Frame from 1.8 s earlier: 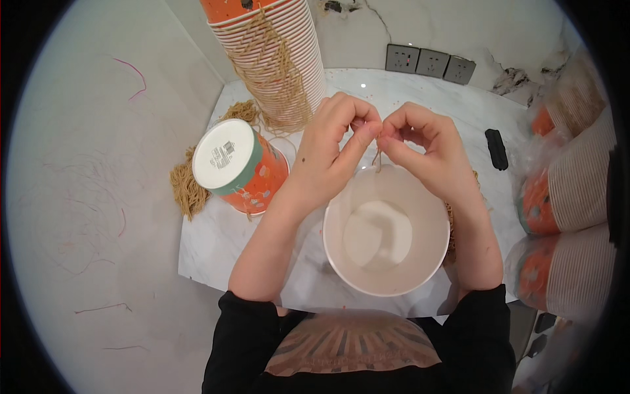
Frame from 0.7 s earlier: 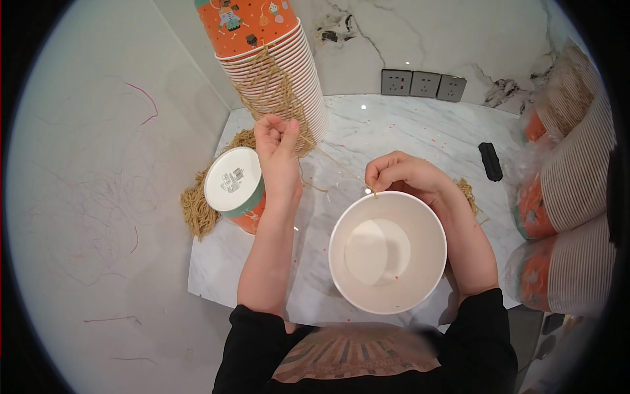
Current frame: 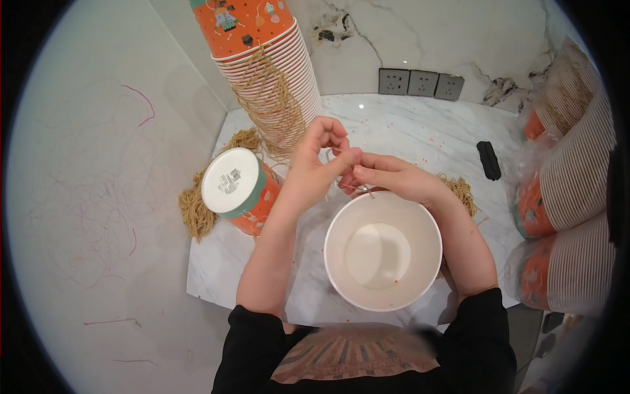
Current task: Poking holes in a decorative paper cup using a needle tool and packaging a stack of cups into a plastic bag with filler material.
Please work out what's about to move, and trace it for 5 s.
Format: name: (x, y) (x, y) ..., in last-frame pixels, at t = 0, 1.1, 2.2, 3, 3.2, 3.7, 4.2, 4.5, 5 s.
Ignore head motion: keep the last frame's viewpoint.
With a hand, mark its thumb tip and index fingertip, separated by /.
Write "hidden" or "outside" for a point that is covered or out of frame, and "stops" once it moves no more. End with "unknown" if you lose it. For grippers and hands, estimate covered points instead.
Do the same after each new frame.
orange and green paper cup: (383, 251) (378, 244) (378, 244) (378, 244) (378, 244) (378, 244) (378, 244) (378, 244) (380, 235)
piece of tan twine: (348, 167) (361, 189) (404, 166) (383, 181) (377, 176) (372, 185) (368, 185) (371, 184) (420, 144)
left hand: (352, 148)/(337, 133) (359, 193)/(368, 192) (357, 177)/(359, 145) (372, 182)/(368, 185) (373, 176)/(369, 186) (366, 185)/(360, 192) (363, 184)/(358, 186) (365, 189)/(360, 191) (370, 302)/(398, 272)
right hand: (354, 167)/(347, 183) (378, 143)/(369, 164) (422, 147)/(409, 133) (395, 183)/(392, 176) (381, 181)/(372, 168) (380, 186)/(376, 182) (378, 186)/(381, 184) (383, 182)/(384, 184) (425, 140)/(427, 141)

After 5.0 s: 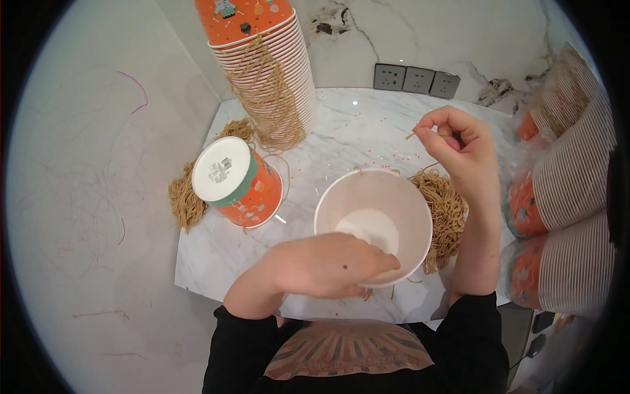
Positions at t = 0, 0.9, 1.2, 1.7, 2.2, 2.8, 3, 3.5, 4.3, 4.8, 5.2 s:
orange and green paper cup: (373, 227) (365, 194) (363, 194) (356, 193) (353, 192) (358, 235) (365, 244) (373, 244) (358, 244) stops
piece of tan twine: (415, 138) (388, 161) (386, 161) (400, 164) (369, 155) (373, 167) (367, 179) (365, 178) (348, 179) (341, 183) (353, 176)
left hand: (361, 294)/(390, 265) (359, 186)/(364, 148) (360, 186)/(366, 150) (349, 154)/(371, 141) (357, 156)/(360, 154) (359, 178)/(353, 172) (358, 181)/(352, 176) (358, 175)/(353, 175) (339, 170)/(341, 149) (330, 179)/(327, 170) (347, 173)/(340, 170)
right hand: (421, 134)/(422, 135) (380, 164)/(384, 156) (381, 166)/(386, 156) (386, 156)/(387, 147) (386, 162)/(387, 154) (395, 169)/(385, 167) (378, 185)/(376, 179) (371, 182)/(375, 175) (363, 186)/(361, 181) (366, 168)/(367, 165) (362, 172)/(362, 169)

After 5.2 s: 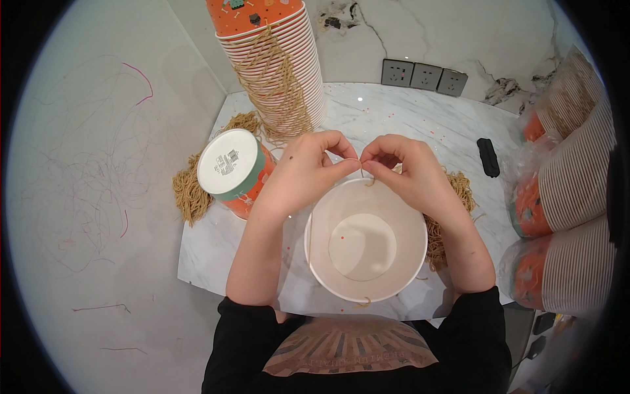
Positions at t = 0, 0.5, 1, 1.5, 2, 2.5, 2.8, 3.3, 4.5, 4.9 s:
orange and green paper cup: (366, 240) (366, 240) (366, 240) (366, 240) (366, 240) (366, 240) (366, 240) (377, 229) stops
piece of tan twine: (360, 169) (312, 205) (312, 213) (313, 213) (317, 208) (317, 209) (317, 212) (334, 213) (336, 211) (331, 213)
left hand: (355, 166)/(347, 163) (358, 167)/(352, 160) (352, 175)/(360, 172) (357, 169)/(356, 169) (358, 160)/(355, 165) (358, 162)/(360, 160) (360, 164)/(362, 161) (371, 142)/(370, 140) (374, 145)/(373, 137) (374, 148)/(373, 141)
right hand: (370, 166)/(369, 162) (372, 169)/(369, 159) (370, 165)/(374, 155) (371, 169)/(373, 156) (363, 176)/(372, 168) (370, 174)/(370, 167) (370, 175)/(371, 167) (381, 155)/(386, 150) (387, 145)/(392, 144) (385, 151)/(392, 146)

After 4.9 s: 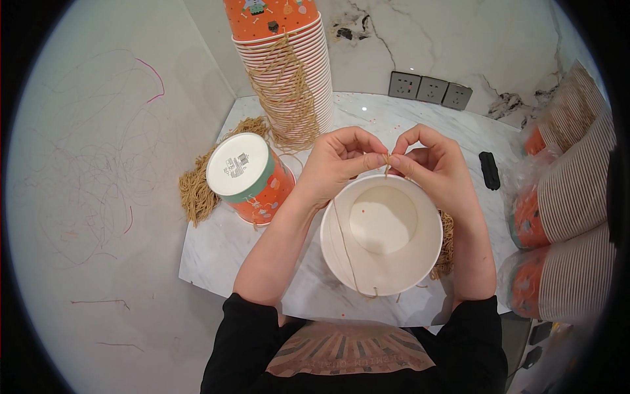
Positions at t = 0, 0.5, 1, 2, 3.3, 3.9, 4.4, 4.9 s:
orange and green paper cup: (381, 235) (387, 229) (388, 225) (387, 223) (383, 240) (381, 252) stops
piece of tan twine: (339, 219) (348, 218) (353, 216) (350, 209) (348, 212) (344, 227) (341, 225) (338, 230)
left hand: (382, 158)/(381, 151) (382, 154)/(378, 147) (379, 158)/(374, 151) (378, 156)/(377, 158) (369, 174)/(372, 162) (360, 185)/(363, 176) (356, 164)/(358, 158) (359, 171)/(357, 174)
right hand: (393, 161)/(399, 157) (393, 158)/(395, 153) (392, 158)/(392, 156) (390, 159)/(391, 158) (383, 178)/(390, 174) (387, 201)/(392, 194) (378, 182)/(382, 178) (379, 180)/(383, 176)

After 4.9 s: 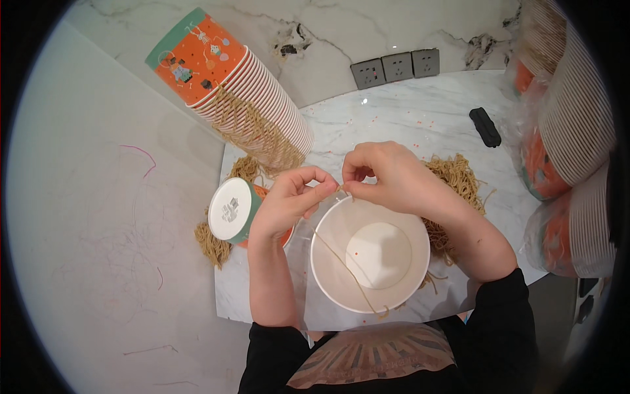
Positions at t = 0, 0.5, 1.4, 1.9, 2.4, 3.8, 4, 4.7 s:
orange and green paper cup: (370, 253) (370, 251) (352, 259) (357, 255) (357, 248) (357, 245) (341, 236) (208, 150)
piece of tan twine: (328, 246) (333, 235) (345, 229) (338, 233) (325, 236) (328, 250) (314, 228) (235, 209)
left hand: (332, 184)/(334, 187) (334, 178)/(334, 180) (341, 165)/(338, 161) (339, 179)/(337, 180) (314, 176)/(314, 175) (382, 301)/(392, 287) (375, 281)/(384, 262) (202, 176)/(214, 148)
right hand: (353, 187)/(357, 181) (361, 195)/(363, 187) (351, 172)/(359, 175) (353, 174)/(358, 175) (361, 177)/(360, 179) unknown

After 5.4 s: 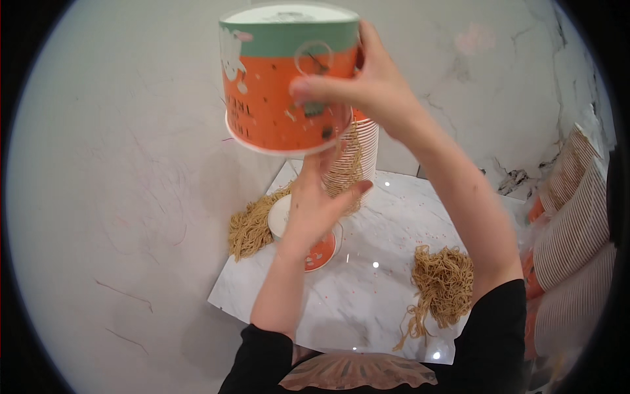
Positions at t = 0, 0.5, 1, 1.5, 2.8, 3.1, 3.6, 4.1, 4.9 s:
orange and green paper cup: (289, 81) (316, 38) (337, 75) (338, 81) (347, 88) (347, 88) (347, 88) (347, 88) hidden
orange and green paper cup: (303, 233) (303, 233) (303, 233) (303, 233) (321, 215) (281, 191) (266, 49) (332, 52) (339, 77)
piece of tan twine: (300, 127) (287, 79) (330, 124) (327, 133) hidden hidden hidden hidden hidden
left hand: (367, 185)/(331, 136) (300, 109)/(296, 107) (311, 116)/(308, 120) (311, 130)/(306, 130) (322, 233)/(285, 184) (262, 235)/(200, 177) (245, 107)/(255, 106) (304, 102)/(304, 97) (320, 96)/(295, 94)
right hand: (294, 91)/(331, 29) (296, 47)/(344, 1) (323, 75)/(366, 48) (326, 84)/(359, 58) (333, 263)/(355, 183) (290, 234)/(293, 147) (254, 69)/(278, 5) (315, 50)/(346, 27) (338, 72)/(352, 60)

